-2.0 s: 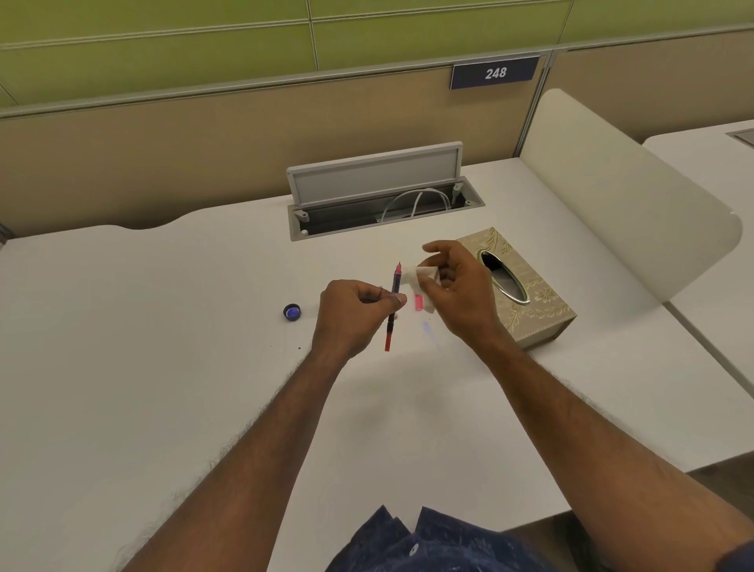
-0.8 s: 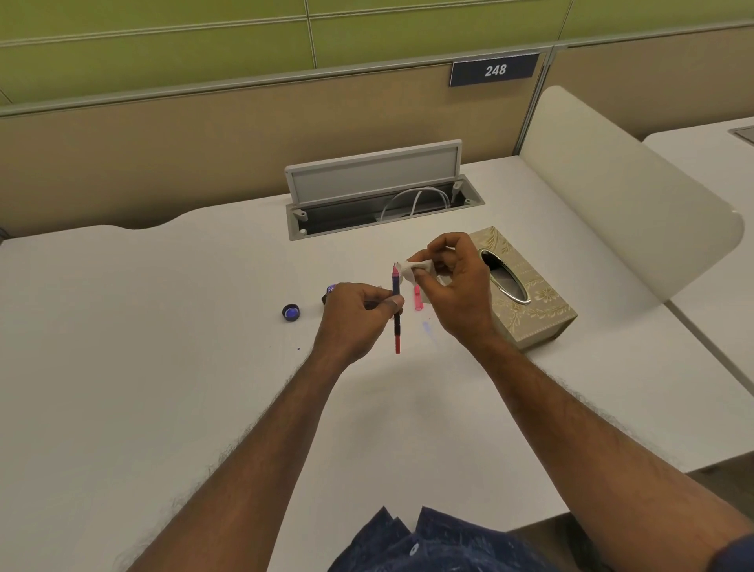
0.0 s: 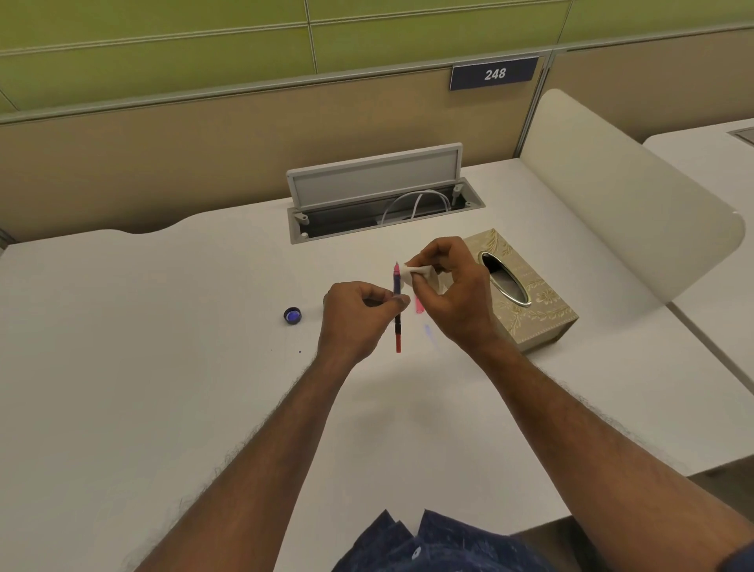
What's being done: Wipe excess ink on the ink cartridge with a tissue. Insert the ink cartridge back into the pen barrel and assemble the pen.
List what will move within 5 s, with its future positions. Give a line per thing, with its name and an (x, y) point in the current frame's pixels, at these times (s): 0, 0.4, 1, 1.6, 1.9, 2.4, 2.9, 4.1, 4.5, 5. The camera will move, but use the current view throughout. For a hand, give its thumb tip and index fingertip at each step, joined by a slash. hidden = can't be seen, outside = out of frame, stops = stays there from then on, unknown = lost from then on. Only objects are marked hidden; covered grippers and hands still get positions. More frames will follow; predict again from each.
pen nib section with ink cartridge: (398, 305) (404, 309) (395, 317) (398, 320) (400, 325) (384, 316) (376, 305) (342, 271) (337, 266) (352, 272)
translucent pink pen barrel: hidden hidden hidden hidden hidden (388, 303) (388, 303) (369, 292) (377, 309) (370, 293)
crumpled white tissue: (421, 277) (425, 280) (429, 292) (413, 321) (403, 324) (413, 342) (413, 334) (407, 348) stops
left hand: (403, 291)/(394, 296) (404, 295)/(401, 298) (393, 306)/(399, 310) (402, 311)/(404, 302) (402, 318)/(407, 306) (384, 310)/(388, 301) (375, 296)/(377, 288) (338, 263)/(338, 257) (332, 255)/(329, 252) (353, 269)/(351, 264)
right hand: (411, 272)/(426, 256) (412, 272)/(431, 253) (428, 284)/(433, 265) (411, 310)/(415, 305) (403, 319)/(408, 316) (420, 337)/(423, 333) (426, 326)/(425, 321) (371, 302)/(372, 290) (382, 322)/(382, 310) (375, 306)/(380, 298)

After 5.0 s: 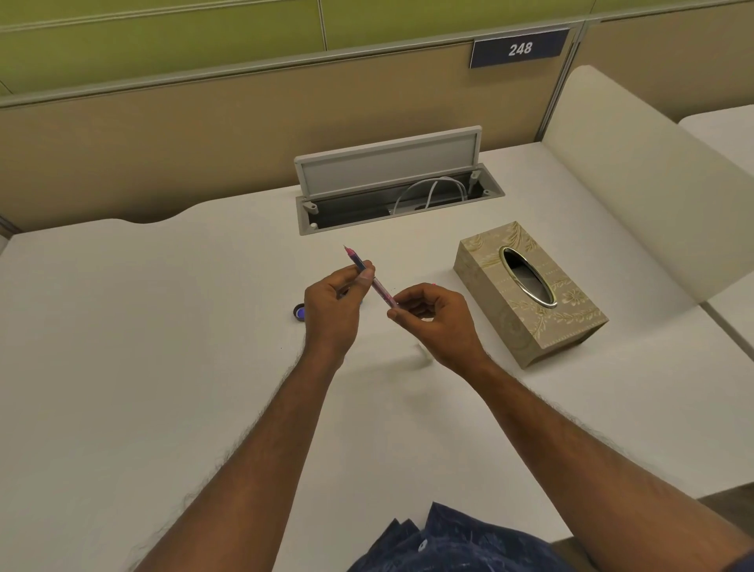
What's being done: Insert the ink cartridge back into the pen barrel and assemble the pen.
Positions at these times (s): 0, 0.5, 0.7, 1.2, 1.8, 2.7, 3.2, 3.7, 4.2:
pen nib section with ink cartridge: (366, 272) (367, 271) (367, 271) (371, 275) (368, 275) (371, 276) (373, 277) (374, 282) (390, 297)
translucent pink pen barrel: (385, 295) (385, 293) (387, 296) (390, 306) (385, 302) (385, 308) (385, 309) (383, 315) (399, 327)
left hand: (368, 270)/(365, 264) (366, 265)/(369, 260) (362, 267)/(370, 259) (364, 274)/(377, 267) (361, 274)/(376, 268) (363, 275)/(378, 270) (366, 277)/(380, 273) (365, 282)/(380, 276) (362, 302)/(353, 290)
right hand: (391, 309)/(396, 300) (389, 306)/(393, 299) (399, 301)/(389, 300) (394, 292)/(382, 306) (384, 297)/(378, 304) (387, 295)/(369, 304) (387, 298)/(370, 308) (384, 303)/(369, 310) (389, 313)/(395, 314)

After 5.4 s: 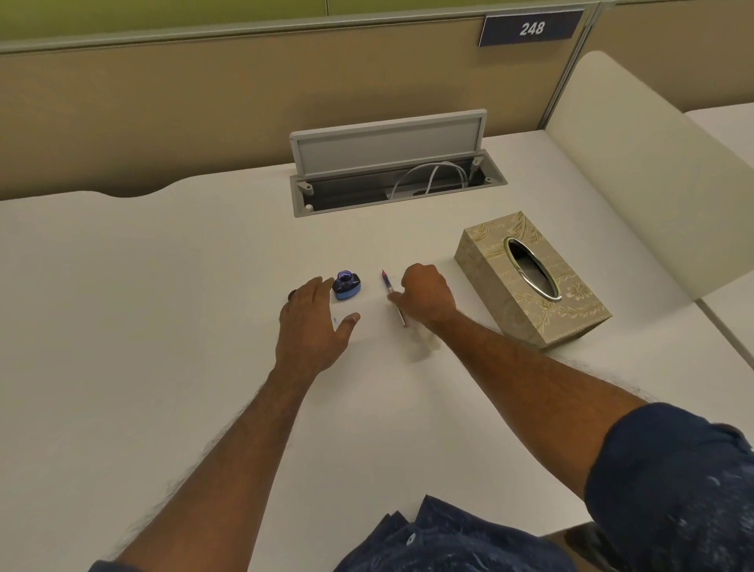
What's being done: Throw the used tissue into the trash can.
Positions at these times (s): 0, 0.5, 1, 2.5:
crumpled white tissue: (429, 339) (441, 337) (454, 336) outside
left hand: (353, 310)/(325, 277) (382, 328)/(362, 295) (400, 350)/(385, 312) outside
right hand: (390, 291)/(405, 285) (416, 344)/(427, 302) (453, 339)/(446, 335) outside

